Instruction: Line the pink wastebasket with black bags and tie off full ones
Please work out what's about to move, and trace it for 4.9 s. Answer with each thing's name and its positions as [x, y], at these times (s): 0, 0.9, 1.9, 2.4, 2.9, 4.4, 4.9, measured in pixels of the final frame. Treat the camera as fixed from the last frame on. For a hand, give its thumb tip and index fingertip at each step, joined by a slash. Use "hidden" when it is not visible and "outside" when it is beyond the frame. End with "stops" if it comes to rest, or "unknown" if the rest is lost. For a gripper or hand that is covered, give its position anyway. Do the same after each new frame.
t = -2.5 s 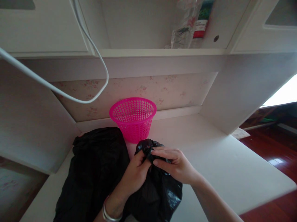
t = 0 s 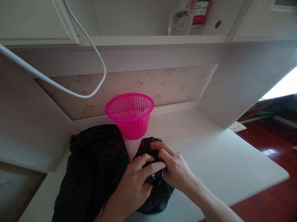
small filled black trash bag: [155, 182] [151, 181] [158, 174] [156, 170] [161, 175] [197, 131] [197, 128]
large empty black trash bag: [91, 171] [91, 171] [91, 171] [91, 171] [91, 171] [96, 180] [102, 174]
left hand: [148, 175]/[168, 165] [147, 164]/[153, 159] [144, 175]/[155, 175] [144, 174]/[148, 173] [153, 159]/[154, 151] [81, 140]/[78, 138] [85, 145]/[84, 142]
right hand: [164, 164]/[157, 163] [156, 161]/[153, 149] [171, 137]/[171, 139] [175, 133]/[176, 134] [163, 153]/[160, 155] [200, 113]/[201, 110] [173, 124]/[171, 118]

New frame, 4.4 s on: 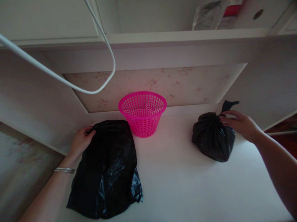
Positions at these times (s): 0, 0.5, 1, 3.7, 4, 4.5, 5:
small filled black trash bag: [213, 137] [228, 146] stops
large empty black trash bag: [107, 170] [111, 165] [134, 171] [135, 79] [146, 100] [141, 124] [168, 151]
pink plastic wastebasket: [143, 113] [143, 113] [143, 113] [175, 155] stops
left hand: [96, 131]/[93, 129] [99, 136]/[98, 133] [86, 161]/[91, 158] unknown
right hand: [219, 117]/[219, 115] [186, 126]/[184, 120] [156, 115]/[154, 117] [174, 69]/[171, 54] [174, 104]/[170, 100] [181, 121]/[173, 116] [238, 158]/[220, 145]

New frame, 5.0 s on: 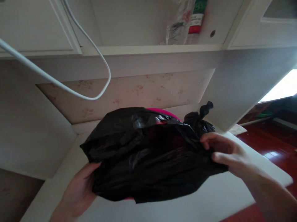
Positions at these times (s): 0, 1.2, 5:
large empty black trash bag: [151, 157] [149, 144] hidden
left hand: [103, 161]/[105, 152] [117, 131]/[117, 129] unknown
right hand: [213, 153]/[200, 143] [181, 120]/[182, 118] unknown

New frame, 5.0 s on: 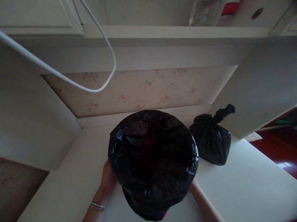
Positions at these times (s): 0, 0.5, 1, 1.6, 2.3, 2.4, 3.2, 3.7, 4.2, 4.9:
large empty black trash bag: hidden hidden [153, 161] [151, 164] [149, 160] [149, 157] [149, 153] [151, 153] [153, 153] [156, 153]

